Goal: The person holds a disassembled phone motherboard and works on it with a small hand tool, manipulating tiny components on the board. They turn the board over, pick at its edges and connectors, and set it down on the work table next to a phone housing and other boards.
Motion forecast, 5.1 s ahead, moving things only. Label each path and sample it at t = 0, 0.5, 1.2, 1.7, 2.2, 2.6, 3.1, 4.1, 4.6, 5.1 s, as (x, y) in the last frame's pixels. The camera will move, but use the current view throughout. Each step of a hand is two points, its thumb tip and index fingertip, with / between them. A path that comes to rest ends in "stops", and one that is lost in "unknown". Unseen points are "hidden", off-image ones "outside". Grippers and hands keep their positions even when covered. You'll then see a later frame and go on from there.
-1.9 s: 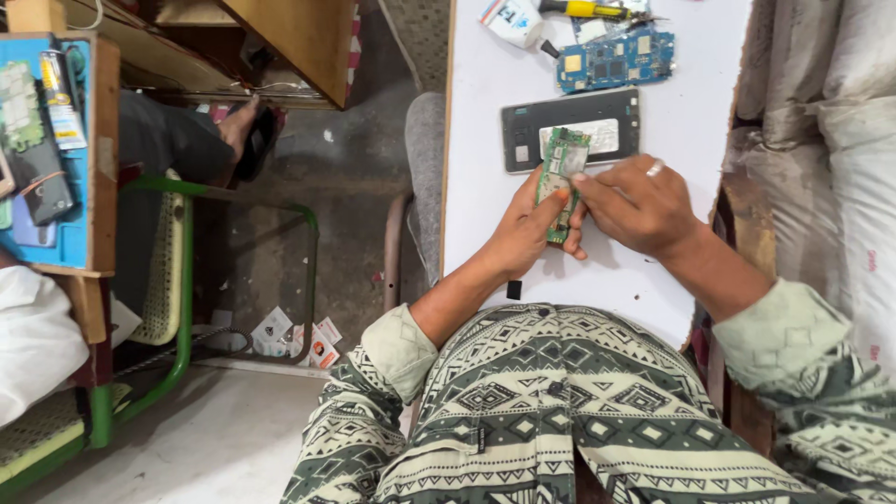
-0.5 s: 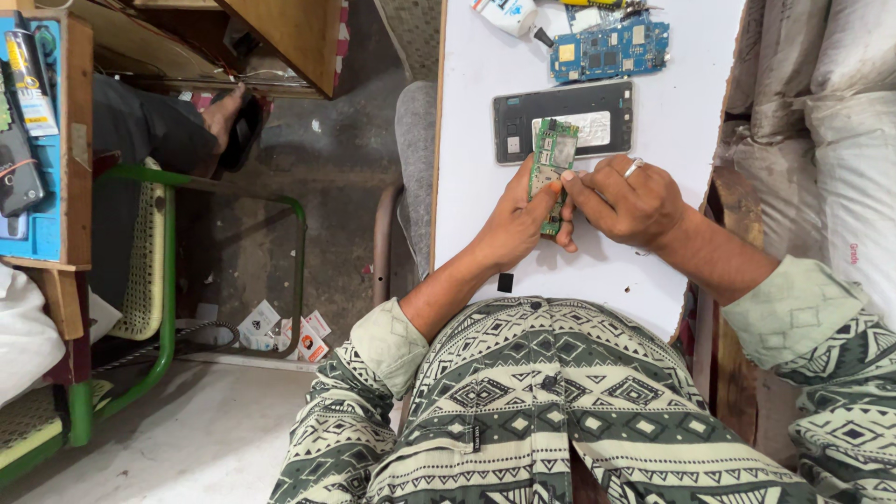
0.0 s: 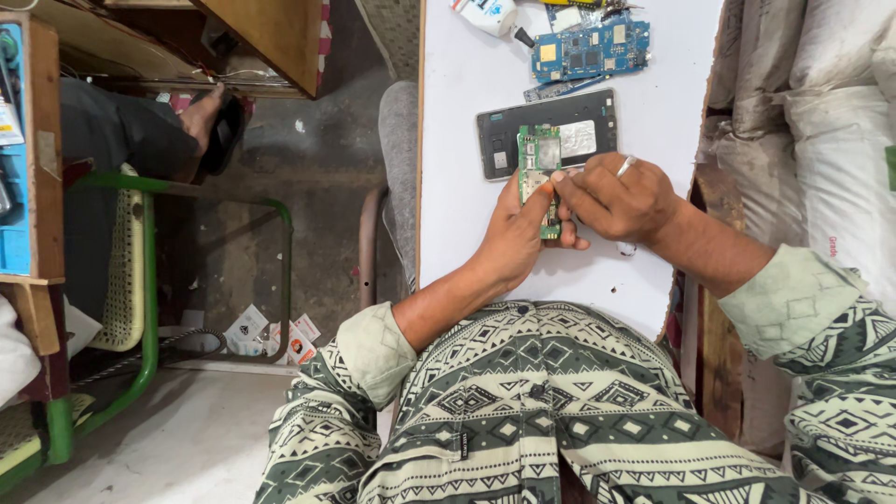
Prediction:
green phone motherboard: (539, 182) (538, 183) (540, 189) (557, 198) (559, 196) (548, 201) stops
small metal blade tool: hidden (619, 149) (615, 163) (569, 191) (569, 200) (555, 197) (562, 197) (551, 184) (566, 197) (554, 199)
small silver shield cover: (549, 153) (552, 151) (553, 156) (572, 169) (573, 172) (559, 175) stops
left hand: (550, 180)/(565, 179) (542, 188)/(558, 175) (542, 190)/(561, 179) (562, 210)/(570, 161) (562, 228)/(549, 148) (555, 220)/(561, 166) (556, 214)/(552, 154) (558, 210)/(568, 202) (558, 213)/(569, 181) (555, 213)/(566, 199)
right hand: (560, 187)/(559, 171) (625, 161)/(633, 143) (621, 173)/(624, 159) (587, 199)/(599, 194) (587, 207)/(575, 200) (566, 209)/(561, 194) (581, 204)/(575, 199) (571, 198)/(560, 182) (580, 204)/(579, 201) (577, 207)/(564, 195)

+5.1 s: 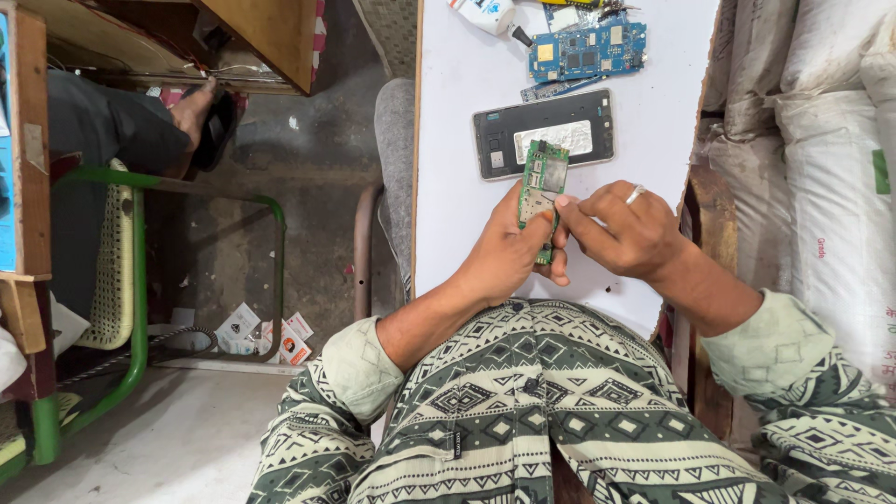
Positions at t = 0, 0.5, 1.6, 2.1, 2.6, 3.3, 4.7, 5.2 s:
green phone motherboard: (540, 200) (543, 198) (524, 195) (529, 200) (505, 186) (510, 183) (493, 168) (497, 165)
small metal blade tool: (550, 199) (560, 198) (627, 168) (613, 159) (598, 186) (572, 185) hidden hidden
small silver shield cover: (554, 174) (557, 170) (618, 64) (618, 64) (618, 64) (618, 64) (556, 172) (547, 185)
left hand: (551, 212)/(561, 199) (551, 210)/(564, 192) (536, 206)/(545, 176) (536, 218)/(547, 167) (515, 196)/(521, 171) (518, 194)/(523, 150) (523, 191)/(517, 163) (529, 193)/(521, 157)
right hand: (573, 207)/(560, 195) (578, 205)/(568, 199) (632, 180)/(637, 171) (619, 170)/(624, 162) (590, 187)/(598, 178) (590, 186)/(593, 178) (576, 165)/(556, 175) (558, 182)/(553, 195)

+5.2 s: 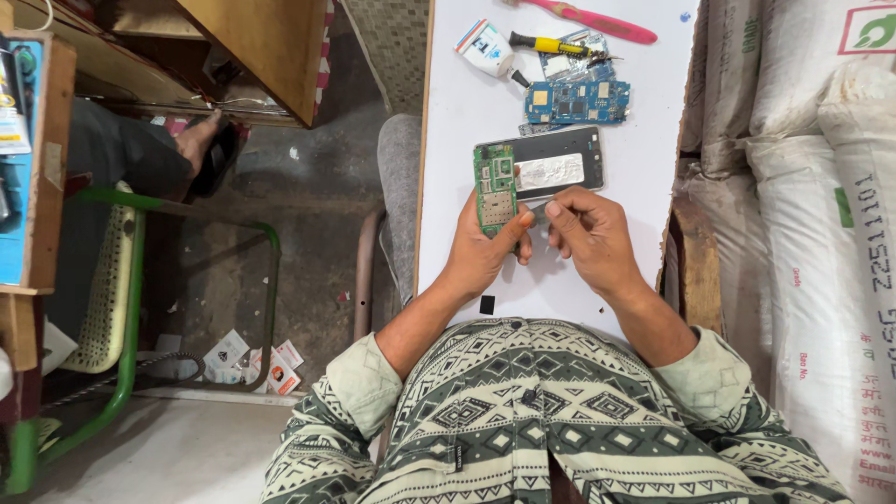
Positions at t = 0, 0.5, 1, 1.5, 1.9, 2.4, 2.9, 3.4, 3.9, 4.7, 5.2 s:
green phone motherboard: (496, 193) (492, 187) (491, 181) (482, 183) (474, 185) (474, 181) (479, 182) (487, 183) (486, 183) (515, 207) (519, 213)
small silver shield cover: (542, 213) (530, 209) (523, 206) (524, 203) (521, 201) (521, 190) (524, 192) (523, 202) (525, 206) (550, 199) (538, 199)
left hand: (525, 219)/(517, 186) (521, 201)/(514, 183) (520, 191)/(512, 174) (520, 200)/(506, 169) (516, 204)/(496, 167) (513, 197)/(494, 164) (515, 201)/(499, 168) (519, 205)/(509, 173) (519, 203)/(508, 172) (522, 238)/(535, 200) (522, 244)/(540, 199)
right hand: (552, 209)/(547, 222) (529, 211)/(544, 227) (521, 200)/(539, 216) (527, 194)/(522, 212) (522, 195)/(523, 213) (520, 201)/(525, 175) (522, 220)/(522, 179) (524, 226)/(523, 189) (523, 228)/(525, 189) (542, 215)/(560, 180) (530, 218)/(542, 179)

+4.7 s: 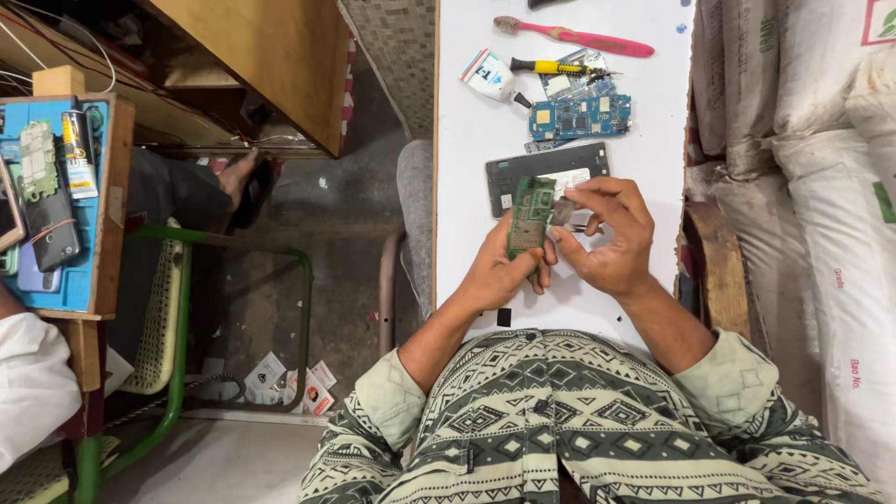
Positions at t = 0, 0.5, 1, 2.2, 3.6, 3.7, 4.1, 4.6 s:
green phone motherboard: (529, 221) (533, 226) (532, 224) (541, 227) (557, 241) stops
left hand: (538, 251)/(548, 213) (538, 257)/(554, 212) (537, 254)/(550, 229) (545, 260)/(559, 220) (561, 225)/(589, 240) (564, 218)/(593, 237) (567, 218)/(590, 239) (567, 222)/(584, 243)
right hand: (555, 227)/(570, 192) (543, 231)/(552, 192) (544, 228)/(552, 189) (558, 221)/(563, 196) (584, 199)/(580, 213) (586, 200)/(581, 215) (582, 200)/(581, 215) (572, 209)/(576, 221)

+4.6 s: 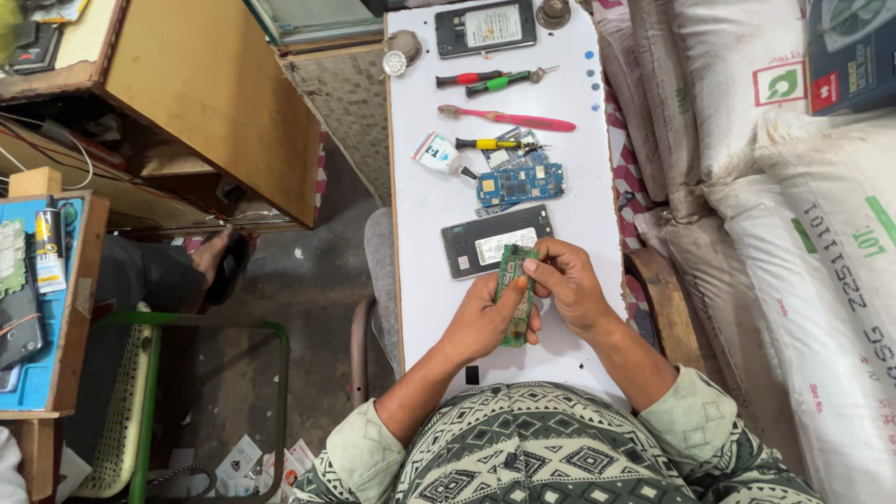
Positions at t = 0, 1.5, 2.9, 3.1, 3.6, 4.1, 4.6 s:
green phone motherboard: (515, 294) (500, 275) (476, 288) stops
small silver shield cover: (528, 272) hidden (485, 271) stops
left hand: (523, 276)/(542, 294) (483, 270)/(515, 243) (490, 287)/(474, 241) (491, 290)/(475, 242) (491, 293)/(477, 238) (495, 295)/(480, 240) (499, 295)/(479, 239)
right hand: (528, 264)/(533, 274) (539, 279)/(539, 264) (539, 293)/(538, 280) (536, 289)/(534, 280) (538, 296)/(532, 276) stops

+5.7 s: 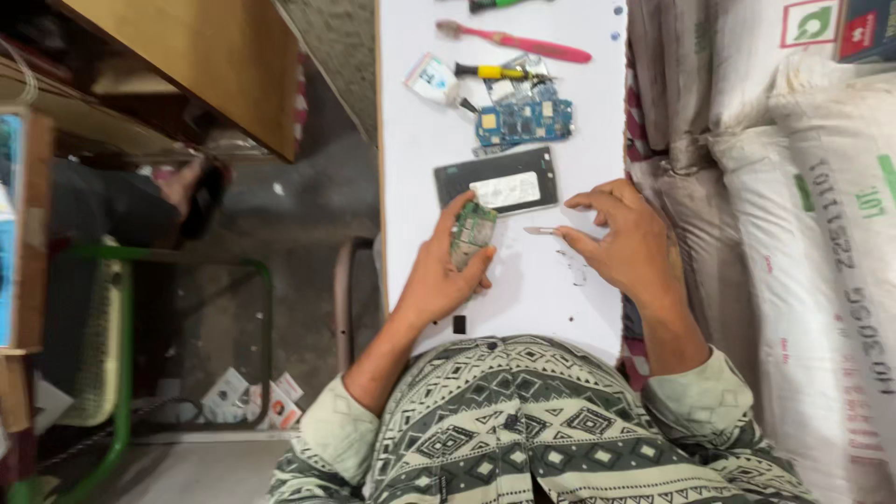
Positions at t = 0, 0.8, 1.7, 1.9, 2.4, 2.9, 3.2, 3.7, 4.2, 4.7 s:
green phone motherboard: (470, 239) (472, 241) (473, 240) (474, 240) (491, 265) stops
small metal blade tool: (543, 230) (543, 230) (560, 241) (557, 242) (550, 245) (545, 241) (545, 240) (547, 237) (554, 229) (528, 235)
small silver shield cover: (480, 231) (482, 230) (482, 229) (484, 230) (510, 257) stops
left hand: (490, 254)/(472, 195) (485, 254)/(470, 190) (487, 251)/(471, 190) (486, 249)/(473, 191) (505, 273)/(510, 225) stops
right hand: (561, 237)/(572, 207) (576, 237)/(598, 197) (574, 246)/(579, 239) (574, 247)/(565, 230) (545, 253)/(536, 242) (534, 244)/(532, 237) (533, 243)/(532, 235) (534, 241)/(535, 234) (539, 232)/(536, 224) (536, 239)/(528, 237)

